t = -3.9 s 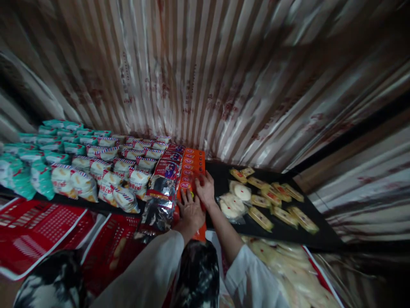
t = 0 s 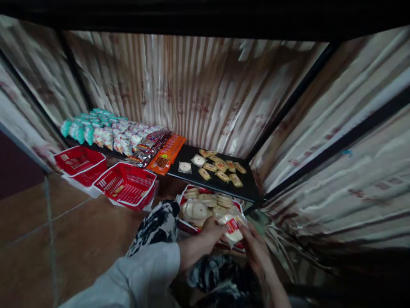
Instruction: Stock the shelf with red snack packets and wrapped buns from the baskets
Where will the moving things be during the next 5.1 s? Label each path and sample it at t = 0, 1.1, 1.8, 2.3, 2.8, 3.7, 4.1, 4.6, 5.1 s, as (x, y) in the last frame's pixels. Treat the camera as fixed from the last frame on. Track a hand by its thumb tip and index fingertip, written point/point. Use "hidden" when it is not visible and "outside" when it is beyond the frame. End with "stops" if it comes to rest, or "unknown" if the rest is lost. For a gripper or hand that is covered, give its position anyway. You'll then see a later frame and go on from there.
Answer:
round white wrapped bun with red label: (232, 228) (196, 174) (189, 160) (192, 147) stops
left hand: (229, 228)/(226, 223) (192, 174)/(190, 174) (183, 158)/(183, 158) unknown

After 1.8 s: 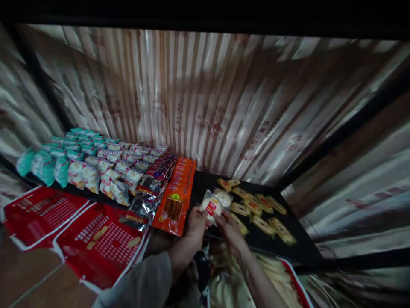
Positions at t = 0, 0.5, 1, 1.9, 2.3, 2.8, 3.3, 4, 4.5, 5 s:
round white wrapped bun with red label: (211, 208) (206, 177) (203, 172) stops
round white wrapped bun with red label: (207, 215) (207, 215) (207, 215) (207, 215) (207, 215) (205, 209) (205, 213) (208, 213) (205, 216) (210, 238)
right hand: (213, 214)/(214, 209) (207, 180)/(209, 178) (205, 174)/(205, 174) (205, 174)/(207, 176) (210, 177)/(209, 175) (219, 207)/(216, 204) (214, 225)/(216, 216) (211, 216)/(210, 212) (214, 220)/(211, 213) (215, 225)/(213, 221)

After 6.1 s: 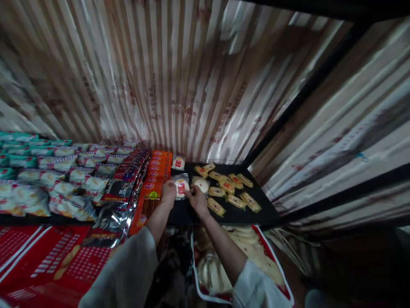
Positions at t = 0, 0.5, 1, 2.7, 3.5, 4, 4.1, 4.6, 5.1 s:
round white wrapped bun with red label: (181, 187) (180, 166) stops
round white wrapped bun with red label: (202, 186) (202, 186) (202, 186) (202, 186) (198, 207) (189, 208) (185, 205) (181, 182) (180, 172)
right hand: (186, 190)/(189, 187) (184, 171)/(184, 171) (184, 166)/(186, 168) unknown

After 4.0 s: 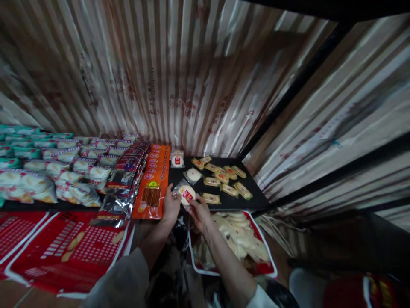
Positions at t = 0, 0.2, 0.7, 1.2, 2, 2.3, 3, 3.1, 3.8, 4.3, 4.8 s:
round white wrapped bun with red label: (186, 195) (183, 193) (179, 172) (178, 163) stops
round white wrapped bun with red label: (193, 175) (193, 175) (193, 175) (193, 175) (193, 175) (193, 175) (186, 184) (184, 186) (188, 191) (185, 187) (181, 179)
left hand: (178, 194)/(173, 183) (175, 189)/(176, 181) (173, 169)/(167, 162) (176, 167)/(178, 163) (177, 170)/(181, 167) (186, 176)/(188, 173) (183, 187)/(181, 183) (181, 188)/(179, 183) (174, 182)/(174, 186) (180, 194)/(179, 194) (178, 188)/(176, 182)

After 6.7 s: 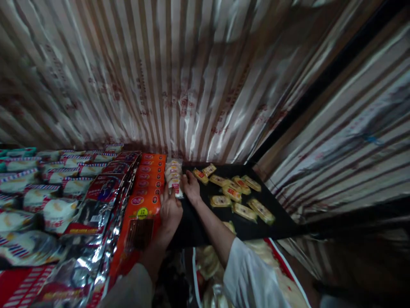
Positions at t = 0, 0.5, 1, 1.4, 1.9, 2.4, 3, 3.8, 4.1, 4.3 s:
round white wrapped bun with red label: hidden hidden outside outside outside outside outside (193, 247) (182, 216) (179, 209)
left hand: (175, 201)/(175, 188) (209, 256)/(216, 255) outside/(226, 302) outside/(233, 300) outside outside (225, 301)/(214, 265) (191, 276)/(190, 247) (183, 249)/(183, 226) (181, 238)/(182, 218)
right hand: (185, 176)/(186, 171) (227, 217)/(224, 209) (252, 302)/(243, 288) outside/(241, 299) outside outside outside (197, 245)/(195, 237) (186, 215)/(185, 211) (183, 208)/(182, 204)

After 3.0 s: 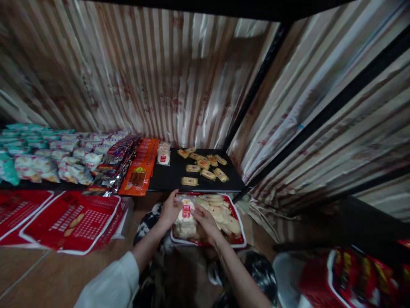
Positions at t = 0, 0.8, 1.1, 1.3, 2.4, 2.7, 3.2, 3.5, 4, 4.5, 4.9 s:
round white wrapped bun with red label: (186, 210) (167, 179) (164, 168) (163, 166) stops
round white wrapped bun with red label: hidden hidden hidden hidden hidden hidden hidden (188, 214) (189, 217) (190, 209) (190, 201)
left hand: (181, 204)/(179, 191) (163, 191)/(165, 180) (162, 183)/(164, 174) (162, 179)/(165, 171) (163, 173)/(165, 168) (164, 175)/(165, 169) (178, 201)/(182, 203) (183, 223)/(183, 216) (184, 217)/(182, 205) (184, 203)/(187, 197) (185, 200)/(185, 194)
right hand: (191, 210)/(191, 208) (170, 179)/(170, 178) (167, 169)/(167, 168) (167, 167)/(167, 166) (168, 162)/(170, 160) (168, 162)/(171, 160) (190, 197)/(188, 195) (196, 224)/(195, 218) (192, 222)/(193, 216) (192, 209)/(187, 210) (192, 201)/(190, 202)

